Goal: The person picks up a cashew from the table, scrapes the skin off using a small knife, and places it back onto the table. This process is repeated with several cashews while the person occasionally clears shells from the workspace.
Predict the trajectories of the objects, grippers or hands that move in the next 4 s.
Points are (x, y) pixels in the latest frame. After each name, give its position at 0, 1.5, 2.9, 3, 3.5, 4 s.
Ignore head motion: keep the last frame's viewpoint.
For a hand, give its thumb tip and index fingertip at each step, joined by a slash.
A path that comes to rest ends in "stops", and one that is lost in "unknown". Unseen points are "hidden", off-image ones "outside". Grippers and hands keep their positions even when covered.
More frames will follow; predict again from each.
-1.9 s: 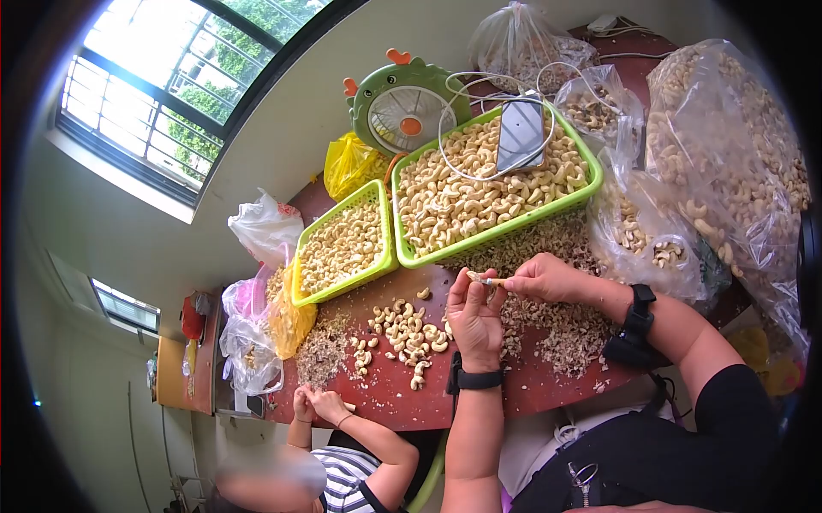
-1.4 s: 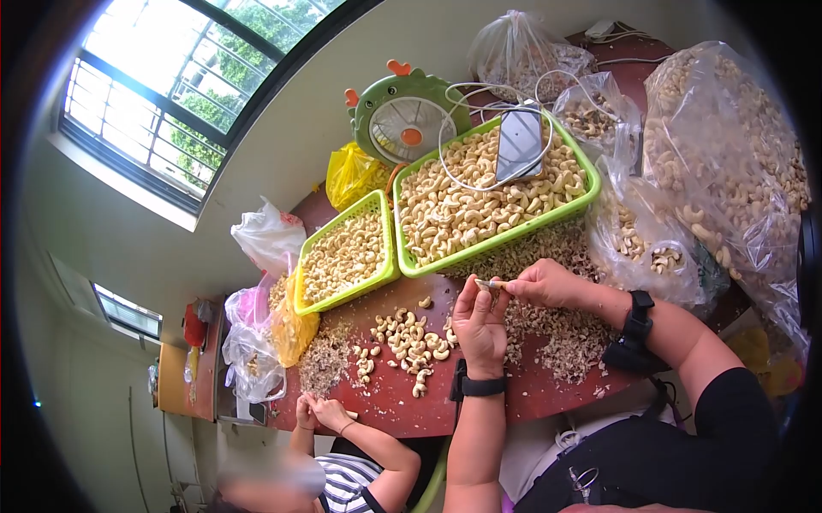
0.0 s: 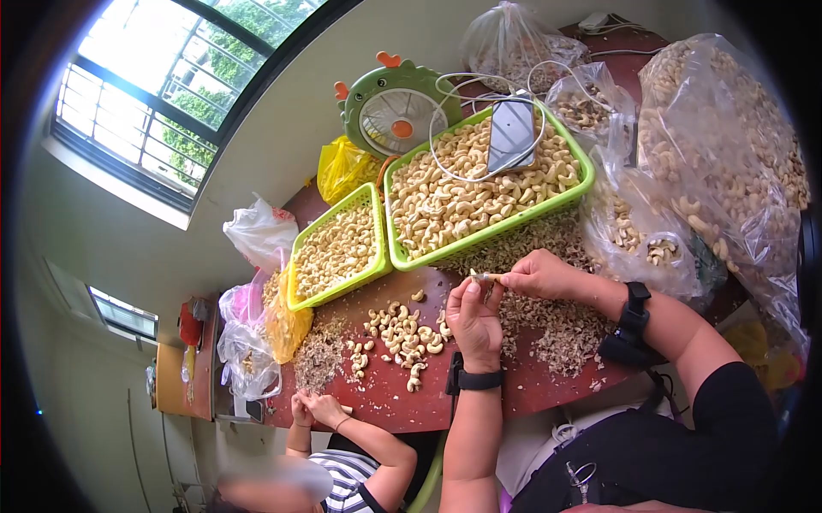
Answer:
left hand: (471, 287)/(469, 279) (473, 287)/(472, 279) (355, 296)/(344, 290) (338, 271)/(326, 264) (380, 315)/(378, 311) (407, 316)/(403, 316)

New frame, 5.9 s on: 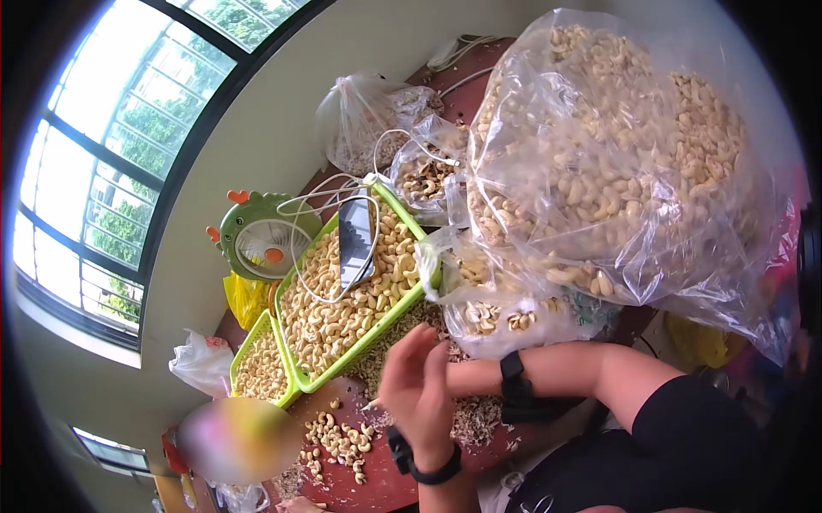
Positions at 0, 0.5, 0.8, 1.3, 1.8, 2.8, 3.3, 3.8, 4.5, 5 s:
small knife: (372, 404) (378, 404) (377, 408) (388, 434) (403, 452) (394, 407) (381, 393) (380, 400) (384, 395) (383, 404)
cashew nut: hidden hidden hidden hidden hidden hidden (351, 423) (362, 410) stops
left hand: (433, 353)/(415, 333) outside outside (471, 501)/(486, 492) (464, 503)/(481, 490) (356, 453)/(349, 451) (343, 424)/(342, 411) (366, 419)/(356, 399) (368, 418)/(369, 407) (368, 420)/(363, 404)
right hand: (389, 407)/(409, 395) (387, 409)/(408, 398) (386, 410)/(409, 401) (395, 435)/(414, 426) (409, 448)/(426, 440) (400, 411)/(418, 404) (387, 394)/(412, 402) (385, 402)/(410, 404) (390, 399)/(412, 396) (390, 408)/(412, 403)

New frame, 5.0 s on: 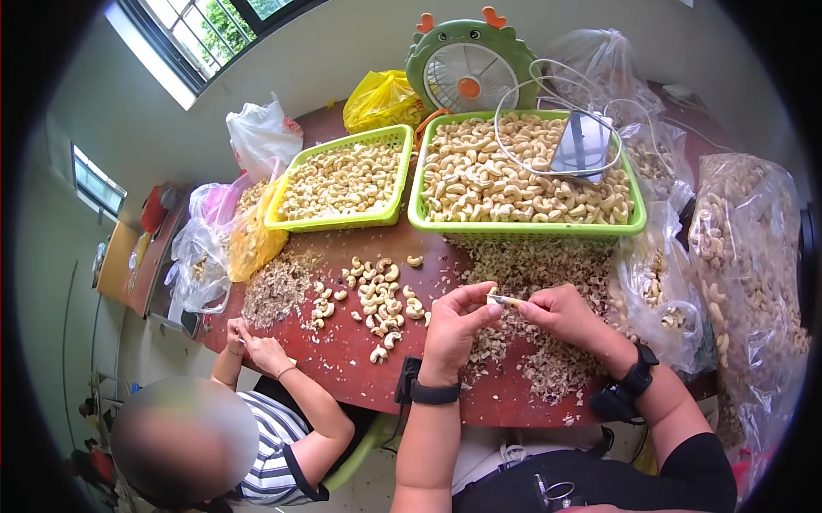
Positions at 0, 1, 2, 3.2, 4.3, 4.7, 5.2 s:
small knife: (509, 300) (514, 296) (522, 284) (525, 288) (546, 259) (534, 274) (535, 280)
cashew nut: (493, 299) (492, 291) (463, 286) hidden hidden hidden hidden
cashew nut: hidden hidden hidden hidden hidden (459, 249) (478, 254)
left hand: (496, 306)/(493, 285) (486, 297)/(492, 281) (452, 286)/(458, 282) (402, 303)/(396, 297) (447, 244)/(444, 241) (463, 261)/(453, 246) (473, 267)/(470, 255)
right hand: (521, 309)/(534, 320) (524, 304)/(534, 315) (537, 295)/(546, 311) (541, 299)/(552, 309) (558, 264)/(568, 283) (548, 283)/(560, 302) (548, 287)/(561, 307)

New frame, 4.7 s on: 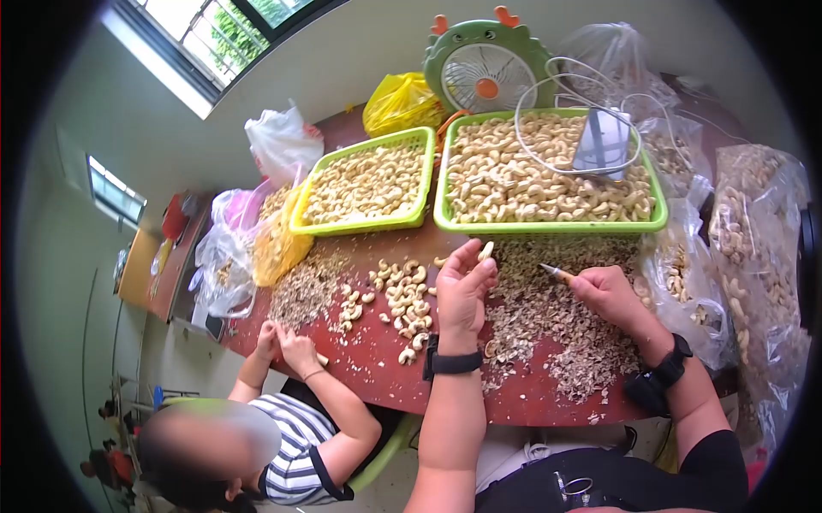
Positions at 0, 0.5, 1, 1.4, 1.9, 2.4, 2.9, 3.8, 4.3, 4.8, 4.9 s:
small knife: (560, 273) (560, 278) (554, 287) (553, 287) (559, 284) (555, 292) (545, 299) (547, 288) (546, 295) stops
cashew nut: (485, 250) (504, 254) (466, 246) (450, 244) hidden hidden hidden hidden hidden hidden hidden
left hand: (489, 262)/(479, 247) (500, 267)/(497, 255) (451, 253)/(454, 240) (438, 254)/(444, 243) (325, 226)/(302, 217) (423, 294)/(418, 290) (428, 311)/(425, 305) (507, 288)/(508, 269) (516, 298)/(523, 278) (516, 297)/(517, 282) (518, 297)/(518, 283)
right hand: (574, 282)/(585, 300) (573, 286)/(586, 305) (568, 298)/(579, 312) (569, 298)/(581, 311) (577, 295)/(588, 309) (569, 301)/(578, 310) (560, 307)/(574, 316) (562, 297)/(574, 313) (558, 303)/(570, 318) stops

